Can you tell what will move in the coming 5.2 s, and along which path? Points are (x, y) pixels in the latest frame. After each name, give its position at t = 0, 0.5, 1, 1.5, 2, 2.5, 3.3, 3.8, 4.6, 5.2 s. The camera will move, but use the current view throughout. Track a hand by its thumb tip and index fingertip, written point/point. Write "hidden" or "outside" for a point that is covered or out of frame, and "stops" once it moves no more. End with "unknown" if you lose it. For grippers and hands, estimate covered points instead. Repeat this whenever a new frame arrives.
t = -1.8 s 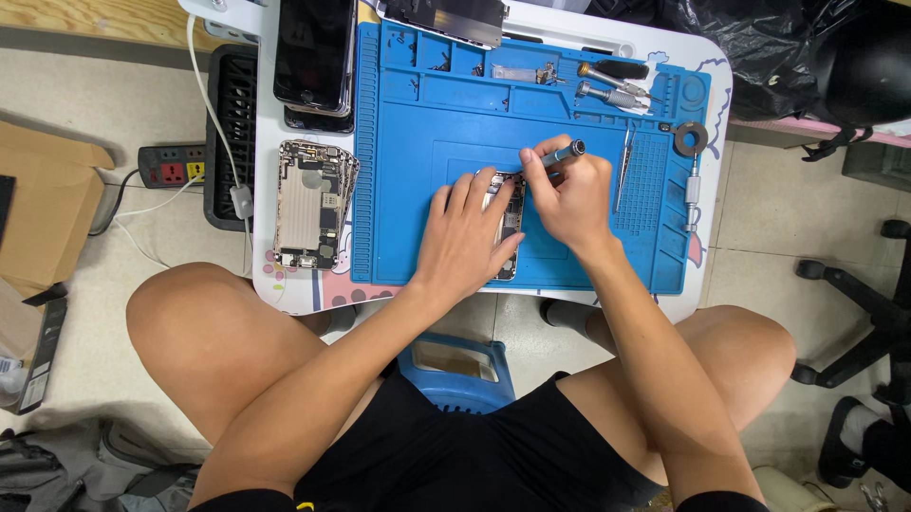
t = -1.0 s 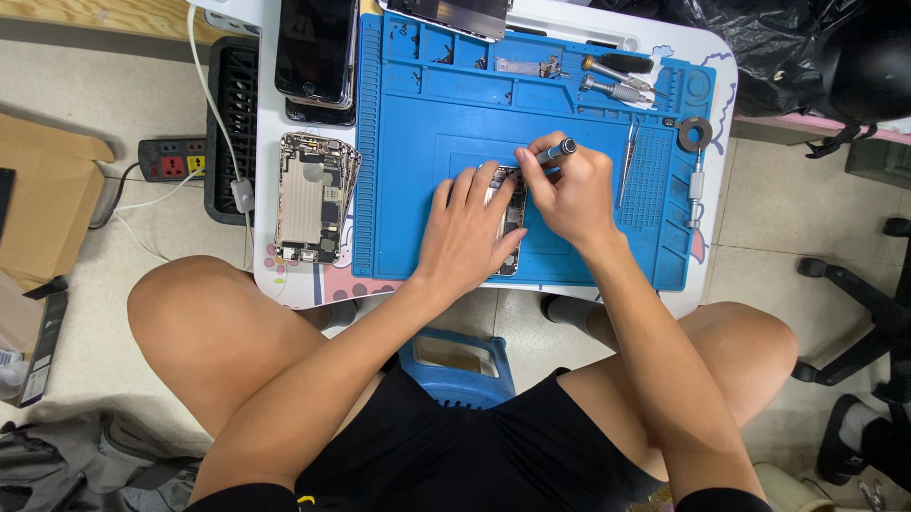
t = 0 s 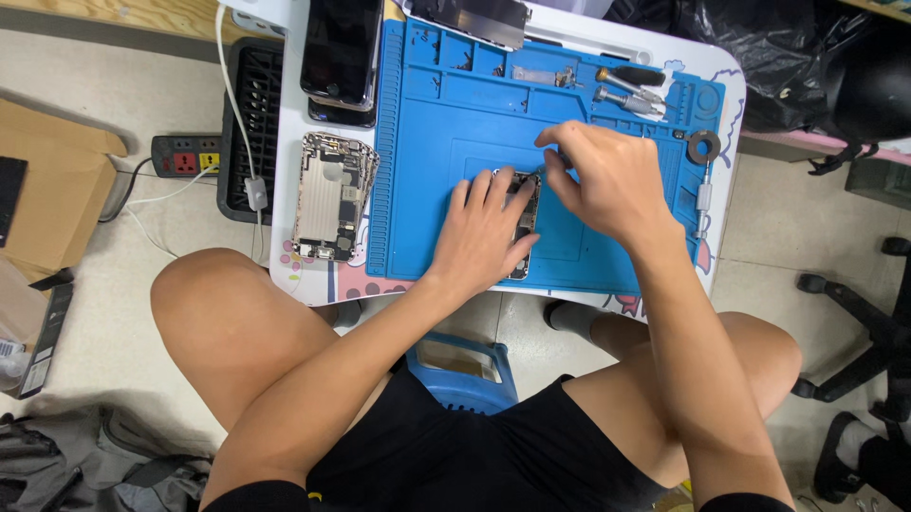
light blue precision screwdriver: (555, 156) (556, 148) (556, 150) hidden hidden hidden (622, 163) (732, 194) (644, 170) (602, 154)
right hand: (549, 146)/(545, 145) (551, 143)/(557, 145) (543, 145)/(546, 144) (545, 149)/(546, 146) (547, 156)/(543, 146) (546, 152)/(551, 160) (608, 151)/(602, 134) (729, 183)/(732, 191) (628, 156)/(626, 153) (604, 152)/(596, 145)

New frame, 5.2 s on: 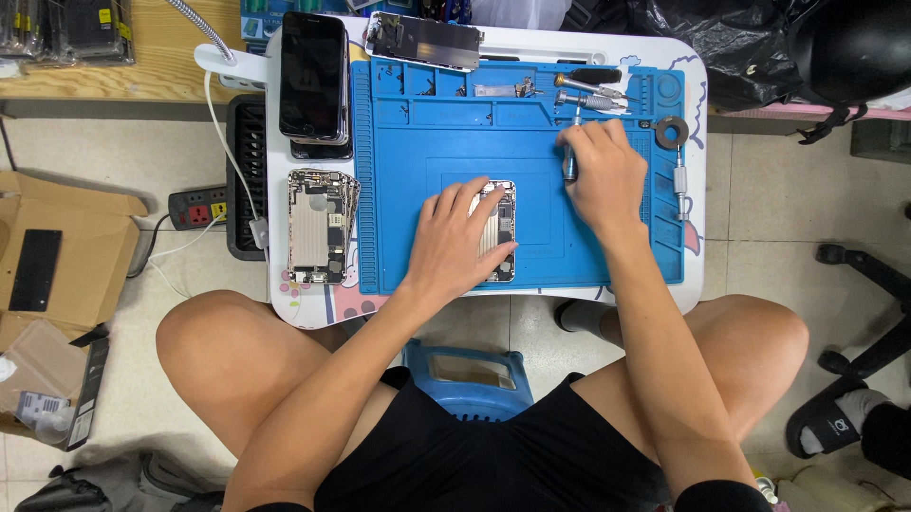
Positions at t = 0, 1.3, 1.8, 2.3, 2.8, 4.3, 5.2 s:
light blue precision screwdriver: (571, 154) (564, 158) (541, 205) (533, 199) (542, 193) (571, 232) (560, 246)
left hand: (511, 246)/(501, 192) (517, 254)/(501, 195) (519, 199)/(527, 194) (511, 202)/(515, 194) (516, 202)/(518, 193) (493, 200)/(510, 209) (492, 210)/(511, 215)
right hand: (574, 152)/(563, 146) (580, 166)/(557, 148) (532, 211)/(524, 213) (521, 209)/(518, 205) (520, 203)/(530, 194) (538, 217)/(545, 219) (523, 228)/(529, 232)

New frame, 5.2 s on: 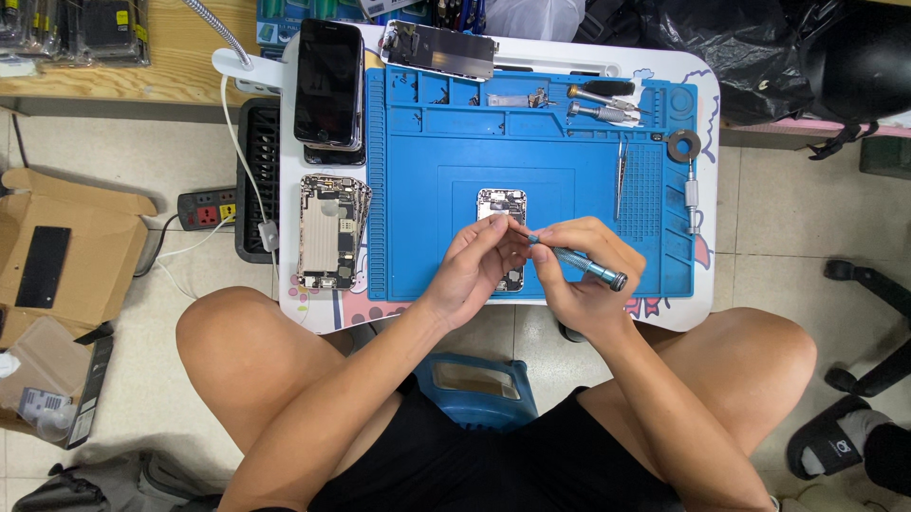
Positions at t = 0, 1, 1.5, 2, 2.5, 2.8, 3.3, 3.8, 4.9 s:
light blue precision screwdriver: (572, 257) (579, 253) (589, 245) (592, 176) (560, 177) (553, 178) (549, 179) (551, 168) (550, 177)
left hand: (502, 218)/(521, 225) (505, 223)/(526, 222) (500, 220)/(528, 217) (520, 235)/(513, 196) (521, 237)/(512, 203) stops
right hand: (535, 239)/(541, 243) (541, 232)/(546, 239) (550, 225)/(554, 232) (569, 165)/(570, 176) (534, 172)/(541, 182) (529, 175)/(537, 184) (525, 177)/(535, 184) (521, 180)/(565, 117) (538, 177)/(544, 174)

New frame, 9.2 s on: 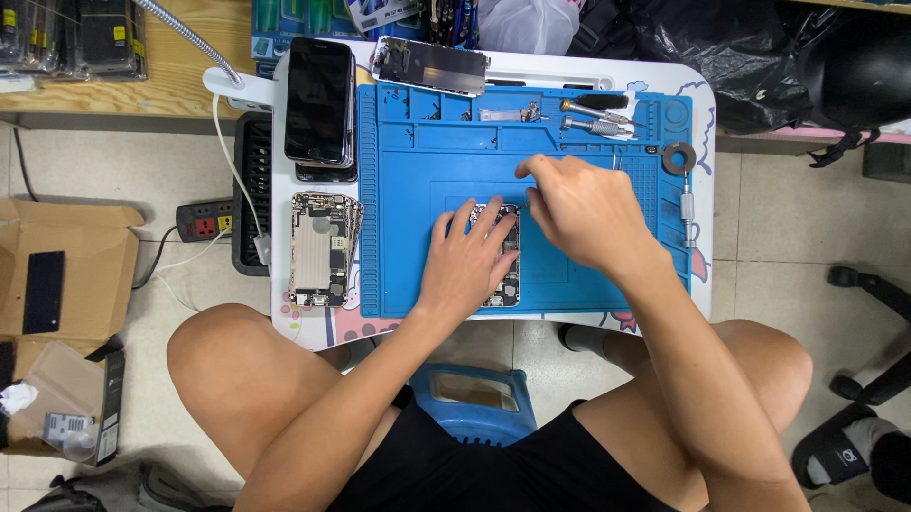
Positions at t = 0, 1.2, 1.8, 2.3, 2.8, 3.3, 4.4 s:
light blue precision screwdriver: hidden hidden hidden hidden (635, 181) (716, 192) (631, 186)
left hand: (517, 252)/(511, 219) (519, 261)/(514, 219) (520, 262)/(509, 218) (520, 262)/(509, 219) (524, 263)/(512, 208) (519, 258)/(513, 208) (509, 270)/(512, 223)
right hand: (534, 186)/(529, 176) (524, 186)/(525, 185) (521, 182)/(530, 188) (531, 182)/(536, 182) (621, 173)/(626, 170) (712, 186)/(715, 178) (608, 180)/(627, 164)

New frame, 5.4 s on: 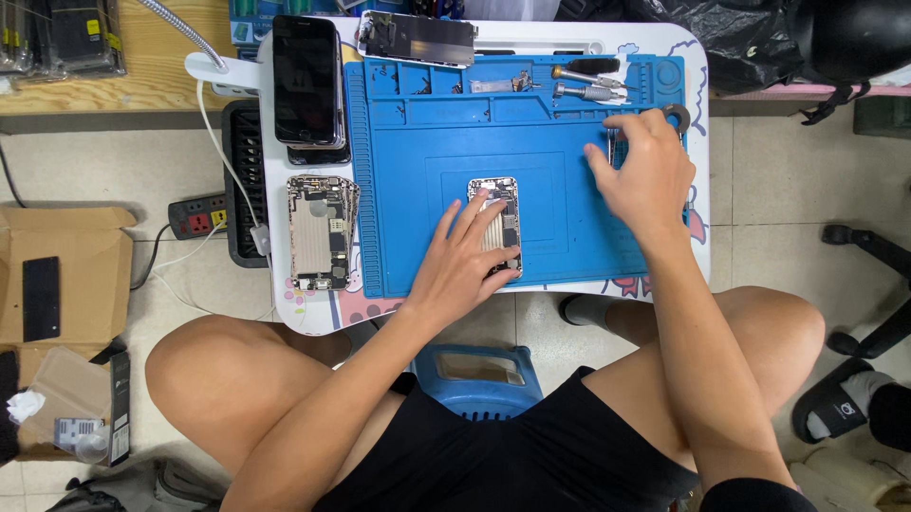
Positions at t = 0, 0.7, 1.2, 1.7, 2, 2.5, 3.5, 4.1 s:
light blue precision screwdriver: (622, 144) (636, 163) stops
open phone housing with logic board: (495, 229) (495, 232) (496, 231) (437, 206) (426, 199) stops
phone screen assembly with metal backplate: (416, 40) (416, 40) (424, 41) (432, 34) (509, 139) (548, 210) (527, 213) (531, 212)
left hand: (520, 270)/(514, 252) (518, 293)/(518, 248) (517, 286)/(529, 199) (470, 259)/(469, 166) (444, 252)/(447, 174) (487, 246)/(468, 193) (515, 194)/(522, 203) (513, 206)/(508, 180)
right hand: (593, 147)/(609, 124) (451, 85)/(453, 32) (433, 74)/(422, 12) (441, 72)/(441, 9) (527, 176)/(527, 134) (548, 241)/(558, 205) (565, 259)/(560, 243) (560, 264)/(571, 228)

